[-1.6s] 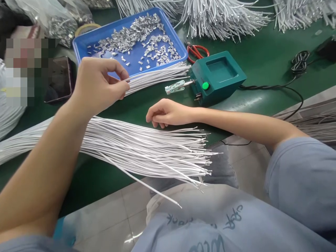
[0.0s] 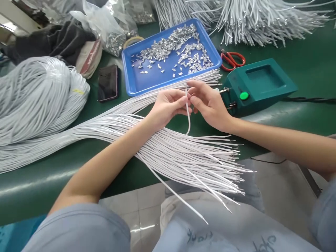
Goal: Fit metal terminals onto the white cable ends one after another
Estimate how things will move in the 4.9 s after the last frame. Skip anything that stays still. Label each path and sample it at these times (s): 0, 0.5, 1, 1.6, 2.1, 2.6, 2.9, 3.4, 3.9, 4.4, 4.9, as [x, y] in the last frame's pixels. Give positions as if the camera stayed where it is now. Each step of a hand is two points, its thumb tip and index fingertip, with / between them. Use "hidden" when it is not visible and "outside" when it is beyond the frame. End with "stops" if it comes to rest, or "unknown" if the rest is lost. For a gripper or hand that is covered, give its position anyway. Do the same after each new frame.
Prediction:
single white cable: [187, 109] [190, 112] [190, 112] [190, 114] [190, 113] [190, 115] [190, 115] [189, 113] [189, 113] [187, 110] [189, 114]
left hand: [193, 97]/[190, 100] [196, 106]/[193, 108] [197, 107]/[193, 107] [198, 110]/[193, 108] [198, 109]/[194, 108] [199, 112]/[193, 109] [199, 110]/[195, 109] [198, 106]/[193, 106] [200, 108]/[194, 107] [197, 102]/[195, 108] [200, 106]/[195, 113]
right hand: [189, 97]/[183, 85] [189, 98]/[184, 90] [190, 96]/[192, 97] [191, 94]/[190, 86] [196, 95]/[193, 89] [190, 96]/[190, 83] [191, 97]/[193, 83] [197, 89]/[196, 84] [190, 96]/[192, 87] [193, 91]/[192, 80] [187, 98]/[190, 85]

